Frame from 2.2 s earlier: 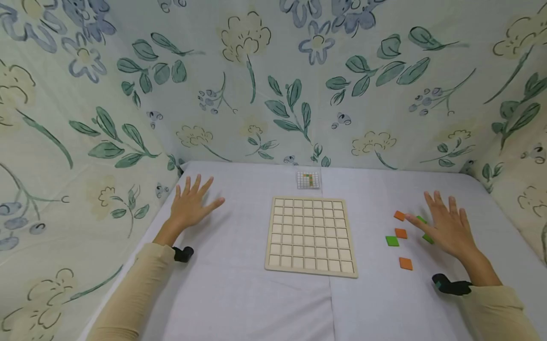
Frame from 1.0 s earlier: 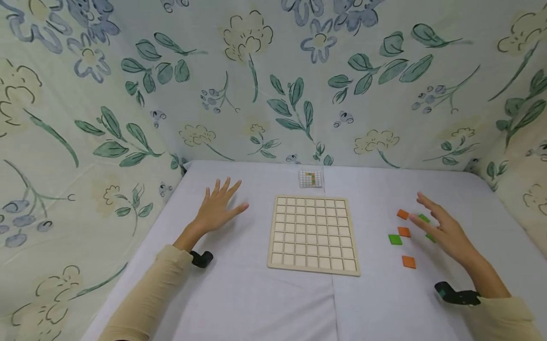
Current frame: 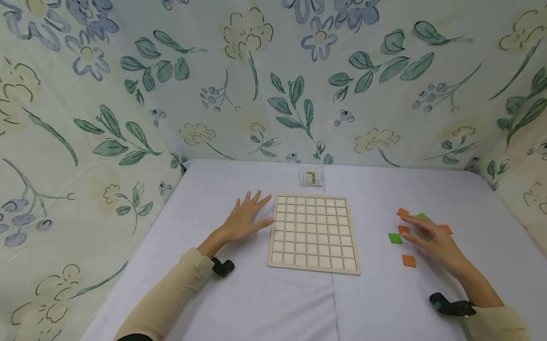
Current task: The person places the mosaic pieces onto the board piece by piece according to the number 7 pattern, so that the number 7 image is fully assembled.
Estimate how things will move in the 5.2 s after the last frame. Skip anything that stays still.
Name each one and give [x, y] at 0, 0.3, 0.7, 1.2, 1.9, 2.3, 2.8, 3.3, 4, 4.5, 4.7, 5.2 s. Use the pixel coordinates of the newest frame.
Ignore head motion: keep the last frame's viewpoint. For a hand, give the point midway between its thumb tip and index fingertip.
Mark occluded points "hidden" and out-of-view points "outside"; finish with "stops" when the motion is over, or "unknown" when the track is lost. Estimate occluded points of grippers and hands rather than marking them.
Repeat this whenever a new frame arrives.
orange square tile: [404, 230] [404, 230] [404, 230] [404, 230] [404, 229] [402, 225] [397, 218] [386, 215] [359, 212] [342, 210] [336, 209] [321, 208]
right hand: [409, 227] [410, 228] [413, 230] [413, 231] [414, 230] [413, 229] [409, 222] [398, 219] [369, 215] [352, 214] [346, 212] [330, 210]

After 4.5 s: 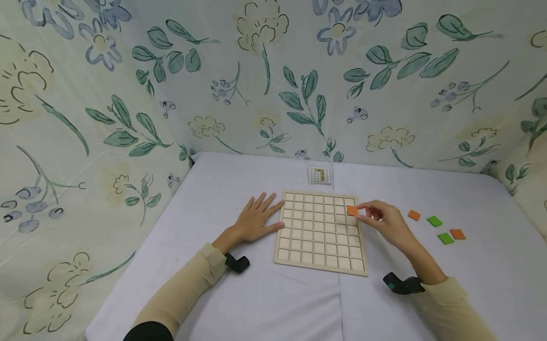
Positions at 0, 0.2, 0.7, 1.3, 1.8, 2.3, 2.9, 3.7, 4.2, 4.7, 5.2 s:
orange square tile: [352, 210] [346, 209] [331, 207] [317, 206] [311, 205] stops
right hand: [362, 214] [356, 213] [339, 209] [323, 208] [318, 206] [316, 207] [316, 208] [320, 203] [341, 205] [367, 213] [389, 220]

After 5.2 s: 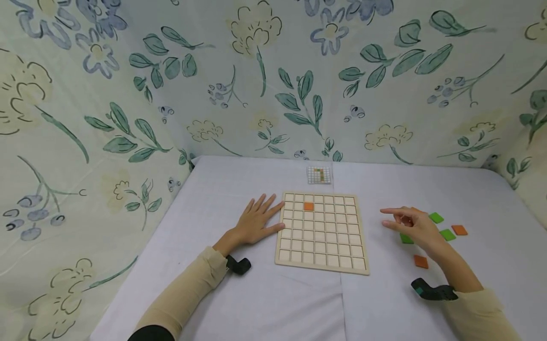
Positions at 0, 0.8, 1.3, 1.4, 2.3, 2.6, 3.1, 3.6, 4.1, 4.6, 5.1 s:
green square tile: [406, 239] [406, 239] [406, 239] [406, 239] [406, 237] [406, 236] [408, 230] [404, 222] [393, 215] [380, 211] [362, 206]
right hand: [388, 218] [414, 234] [413, 238] [413, 239] [414, 241] [415, 240] [415, 233] [412, 226] [401, 219] [386, 213] [369, 209]

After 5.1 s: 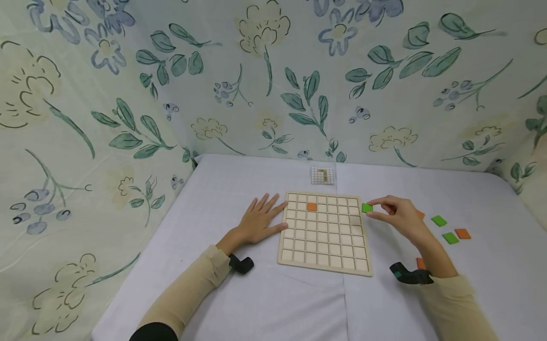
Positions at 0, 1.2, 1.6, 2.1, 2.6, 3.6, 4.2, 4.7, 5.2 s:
green square tile: [367, 207] [332, 205] [325, 205] stops
right hand: [373, 210] [336, 206] [331, 206] [327, 207] [326, 208] [332, 204] [362, 208] [389, 218] [408, 227]

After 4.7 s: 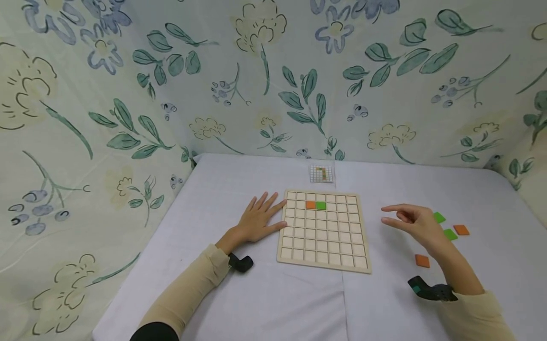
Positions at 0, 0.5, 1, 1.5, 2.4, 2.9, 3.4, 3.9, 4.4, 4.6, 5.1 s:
orange square tile: [422, 260] [422, 260] [422, 260] [422, 260] [423, 261] [423, 260] [424, 256] [418, 247] [403, 235] [399, 232] [385, 224]
right hand: [388, 215] [406, 224] [421, 238] [428, 252] [429, 262] [430, 263] [430, 259] [423, 250] [409, 238] [404, 234] [389, 228]

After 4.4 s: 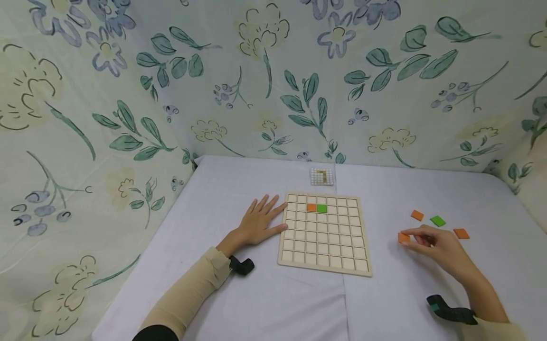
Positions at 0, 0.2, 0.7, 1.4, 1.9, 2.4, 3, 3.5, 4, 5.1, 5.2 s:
orange square tile: [404, 238] [399, 235] [386, 227] [367, 215] [353, 208] [342, 206] [335, 207] stops
right hand: [409, 240] [405, 237] [390, 231] [371, 217] [357, 210] [345, 208] [338, 208] [335, 210] [335, 209] [358, 203] [364, 203]

